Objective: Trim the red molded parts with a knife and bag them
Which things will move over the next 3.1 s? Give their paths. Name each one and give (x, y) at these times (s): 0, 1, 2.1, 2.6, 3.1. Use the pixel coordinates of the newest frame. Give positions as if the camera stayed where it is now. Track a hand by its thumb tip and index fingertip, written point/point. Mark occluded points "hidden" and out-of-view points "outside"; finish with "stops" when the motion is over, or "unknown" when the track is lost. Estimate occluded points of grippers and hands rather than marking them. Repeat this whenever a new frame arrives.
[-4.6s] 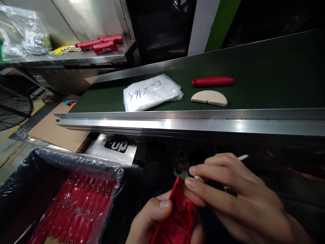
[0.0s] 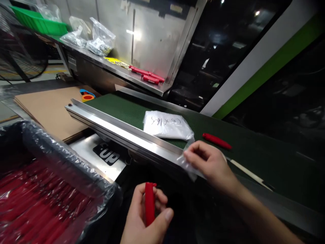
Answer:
red molded plastic housing: hidden (173, 228) (193, 215) (195, 216) (186, 220)
small clear plastic bag: (187, 163) (184, 207) hidden (189, 203) (184, 212)
right hand: (185, 149)/(189, 154) (185, 222)/(190, 231) (197, 217)/(195, 222) outside/(220, 241) outside/(198, 240)

